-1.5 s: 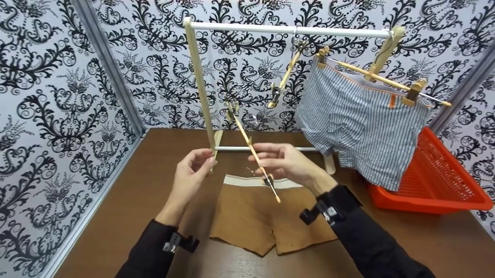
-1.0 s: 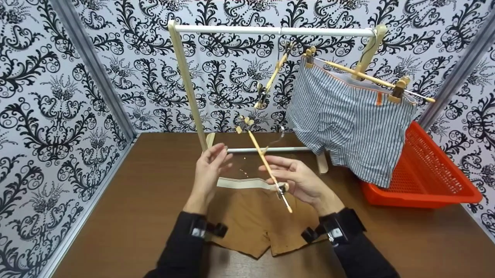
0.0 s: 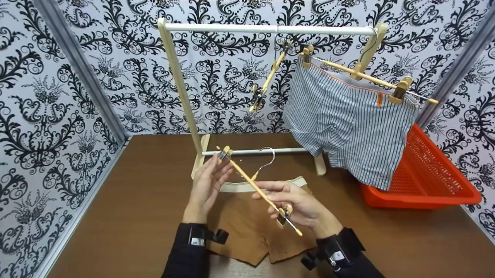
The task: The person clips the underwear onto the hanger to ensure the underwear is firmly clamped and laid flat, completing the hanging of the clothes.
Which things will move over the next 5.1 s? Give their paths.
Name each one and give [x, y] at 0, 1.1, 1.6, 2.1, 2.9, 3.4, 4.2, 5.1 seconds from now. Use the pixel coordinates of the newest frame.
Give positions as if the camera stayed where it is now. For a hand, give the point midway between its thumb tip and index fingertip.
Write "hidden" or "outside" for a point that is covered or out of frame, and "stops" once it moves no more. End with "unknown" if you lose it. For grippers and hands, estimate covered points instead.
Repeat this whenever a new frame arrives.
wooden clip hanger: [252, 183] [243, 168] [245, 161] [251, 161] [257, 158] [261, 160] [263, 167] [262, 168]
left hand: [222, 157] [207, 154] [203, 154] [209, 153] [215, 155] [220, 159] [221, 171] [220, 174]
right hand: [262, 193] [285, 169] [291, 164] [294, 164] [307, 158] [307, 162] [302, 169] [300, 172]

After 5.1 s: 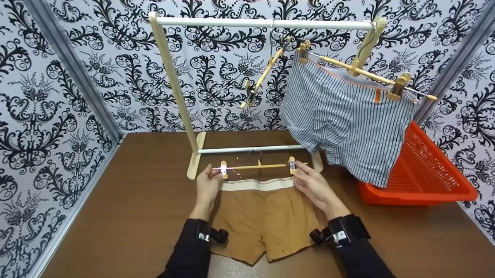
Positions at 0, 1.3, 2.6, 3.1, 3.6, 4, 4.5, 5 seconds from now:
brown boxer shorts with cream waistband: [262, 218] [262, 218] [262, 218] [262, 218] [264, 216] [268, 210] stops
left hand: [216, 172] [221, 167] [236, 176] [235, 178] [220, 184] stops
right hand: [297, 169] [299, 166] [292, 174] [296, 175] [306, 180] [314, 177] [300, 175] [243, 168]

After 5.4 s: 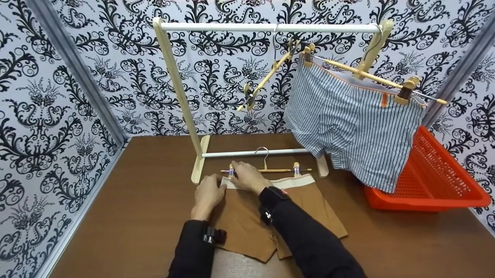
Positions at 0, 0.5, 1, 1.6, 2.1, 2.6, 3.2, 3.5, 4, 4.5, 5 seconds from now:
left hand: [224, 184] [225, 185] [224, 186] [227, 183] [227, 182] [226, 181] [225, 182] [224, 181] [226, 172] [289, 172] [294, 171]
right hand: [234, 173] [233, 174] [231, 172] [230, 166] [231, 165] [231, 169] [230, 171] [243, 165] [296, 169] [307, 178] [311, 178]

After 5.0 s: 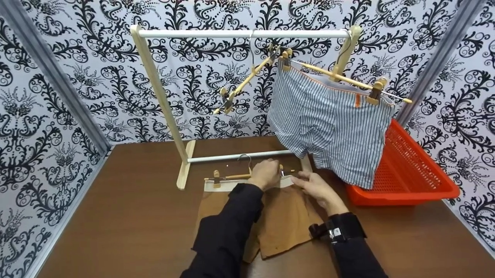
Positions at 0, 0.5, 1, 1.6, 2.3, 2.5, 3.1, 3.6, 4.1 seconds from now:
left hand: [278, 173] [281, 173] [285, 168] [287, 165] [285, 161] [284, 158] [284, 159] [286, 164] [286, 168]

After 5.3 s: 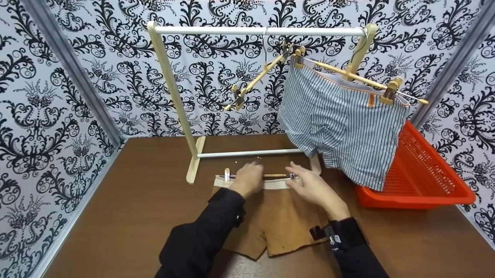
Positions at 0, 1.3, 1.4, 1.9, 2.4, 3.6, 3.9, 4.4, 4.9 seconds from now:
wooden clip hanger: [261, 176] [261, 176] [261, 176] [253, 172] [248, 171] [224, 171] [219, 160] [204, 124] [190, 85]
brown boxer shorts with cream waistband: [261, 216] [264, 215] [263, 216] [257, 210] [253, 206] [220, 202] [215, 193] [206, 165] [205, 170]
left hand: [261, 179] [253, 177] [252, 178] [242, 173] [239, 169] [211, 153] [210, 134] [198, 102] [192, 73]
right hand: [289, 177] [287, 192] [286, 191] [297, 168] [276, 183] [235, 193] [224, 184] [209, 151] [190, 112]

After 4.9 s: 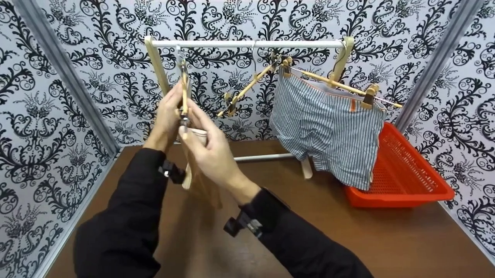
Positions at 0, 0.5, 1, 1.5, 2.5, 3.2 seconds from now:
wooden clip hanger: [185, 94] [190, 99] [185, 100] [178, 88] [171, 86] [177, 83]
brown boxer shorts with cream waistband: [200, 174] [204, 120] [198, 120] [188, 135] [184, 150] [184, 141]
left hand: [187, 82] [177, 75] [179, 80] [176, 72] [164, 71] [161, 75]
right hand: [185, 119] [163, 123] [163, 122] [174, 108] [171, 100] [175, 105]

